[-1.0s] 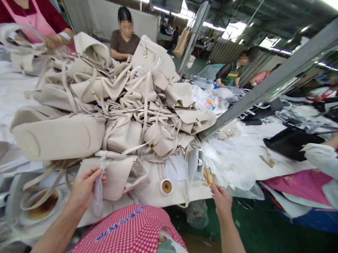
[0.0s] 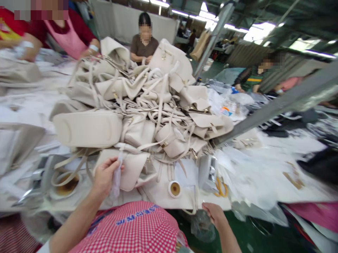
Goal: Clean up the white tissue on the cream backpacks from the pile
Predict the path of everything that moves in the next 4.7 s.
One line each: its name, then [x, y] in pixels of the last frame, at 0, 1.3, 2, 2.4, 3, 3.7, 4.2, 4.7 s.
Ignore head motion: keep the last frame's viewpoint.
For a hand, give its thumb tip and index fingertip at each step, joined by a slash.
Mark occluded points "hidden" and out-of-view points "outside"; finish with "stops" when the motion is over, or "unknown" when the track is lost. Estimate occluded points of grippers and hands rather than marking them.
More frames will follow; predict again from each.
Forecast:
cream backpack: [126, 169] [135, 168] [138, 166] [137, 168] [139, 168] [117, 177] [77, 94] [142, 64]
white tissue sheet: [116, 179] [113, 197] [107, 201] [110, 199] [108, 204] [83, 183] outside hidden
small piece of clear tape: [203, 202] [117, 169] hidden hidden hidden hidden hidden hidden
left hand: [124, 162]/[120, 160] [119, 173]/[114, 177] [117, 176]/[116, 175] [118, 175]/[120, 175] [120, 177]/[117, 179] unknown
right hand: [202, 198]/[208, 211] [109, 176]/[115, 172] [112, 173]/[113, 164] [109, 174]/[111, 168] [110, 169]/[111, 168] [72, 192]/[82, 176] outside [157, 64]/[155, 71]

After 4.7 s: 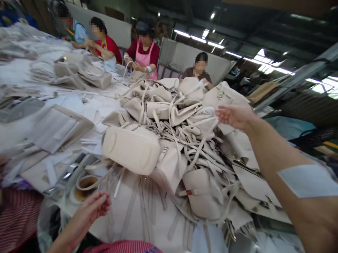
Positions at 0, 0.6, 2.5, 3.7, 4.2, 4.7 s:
cream backpack: [202, 193] [205, 196] [155, 234] [163, 218] [163, 215] [162, 213]
left hand: [110, 196]/[109, 196] [137, 202]/[135, 203] [137, 205]/[141, 199] [162, 198]/[158, 192] [161, 193]/[156, 189] [160, 190]/[152, 185]
right hand: [222, 106]/[217, 112] [209, 194]/[208, 191] [162, 207]/[162, 200] unknown

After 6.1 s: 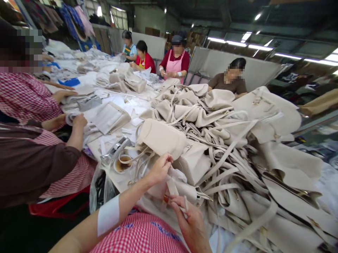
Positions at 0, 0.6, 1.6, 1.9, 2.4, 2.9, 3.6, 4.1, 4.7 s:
cream backpack: [174, 191] [173, 192] [172, 187] [171, 187] [172, 185] [171, 186] [172, 186] [172, 184] [174, 189]
left hand: [169, 165]/[173, 162] [175, 170]/[176, 172] [171, 185]/[167, 180] [171, 193]/[166, 192] [171, 196]/[166, 191] [173, 195]/[167, 191] [171, 192]/[170, 189] [175, 191]/[176, 192] [172, 185]/[174, 190]
right hand: [174, 204]/[168, 202] [171, 197]/[166, 190] [170, 192]/[168, 190] [170, 193]/[170, 185] [171, 193]/[172, 186] [170, 196]/[171, 191] [170, 196]/[174, 188] [172, 195]/[173, 185] [169, 203]/[174, 204]

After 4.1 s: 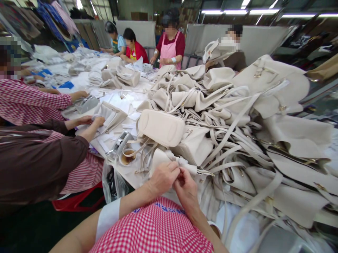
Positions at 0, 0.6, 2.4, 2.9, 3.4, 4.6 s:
cream backpack: [173, 169] [176, 173] [185, 179] [183, 181] [169, 175] [171, 176]
white tissue sheet: hidden hidden hidden [242, 233] [181, 179] [171, 178]
left hand: [177, 174]/[179, 175] [173, 170]/[176, 174] [179, 178]/[176, 177] [176, 178]/[172, 178] [168, 171]/[165, 175] [168, 179]/[167, 176]
right hand: [174, 179]/[175, 169] [172, 185]/[177, 186] unknown

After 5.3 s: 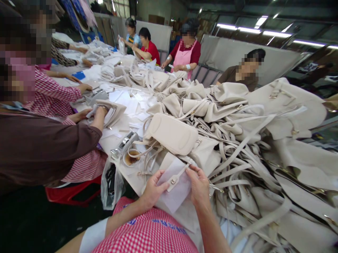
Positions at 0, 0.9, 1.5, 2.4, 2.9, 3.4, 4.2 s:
cream backpack: [182, 184] [174, 180] [177, 185] [183, 186] [185, 187] [187, 190] [182, 186]
white tissue sheet: [175, 186] [176, 191] [180, 190] [196, 192] [201, 195] [190, 194] [177, 188]
left hand: [172, 185]/[170, 176] [169, 190]/[174, 184] [172, 200]/[174, 177] [202, 183]/[198, 183] [202, 181]/[195, 182] [193, 171]/[192, 172] [184, 173]/[182, 177]
right hand: [186, 168]/[189, 166] [188, 164]/[195, 162] [187, 167]/[198, 157] [197, 194]/[203, 181] [199, 202]/[198, 196] [190, 213]/[184, 199] [186, 173]/[184, 175]

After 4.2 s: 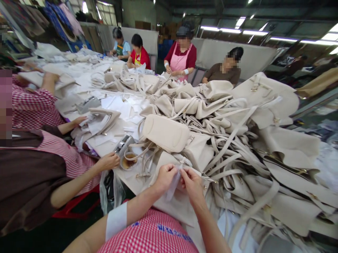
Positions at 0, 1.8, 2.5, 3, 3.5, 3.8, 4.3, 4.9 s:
cream backpack: [178, 181] [186, 186] [186, 186] [188, 186] [178, 183] stops
white tissue sheet: [173, 184] [175, 185] [176, 183] [180, 176] [176, 183] [175, 182] [169, 191] [168, 196]
small piece of clear tape: hidden hidden outside [235, 231] [176, 173] hidden hidden hidden
left hand: [179, 169]/[178, 173] [184, 173]/[180, 172] [182, 172]/[181, 171] [182, 172]/[180, 176] [176, 176]/[180, 180] [177, 179]/[178, 172] [176, 175]/[171, 177] [177, 180]/[171, 178]

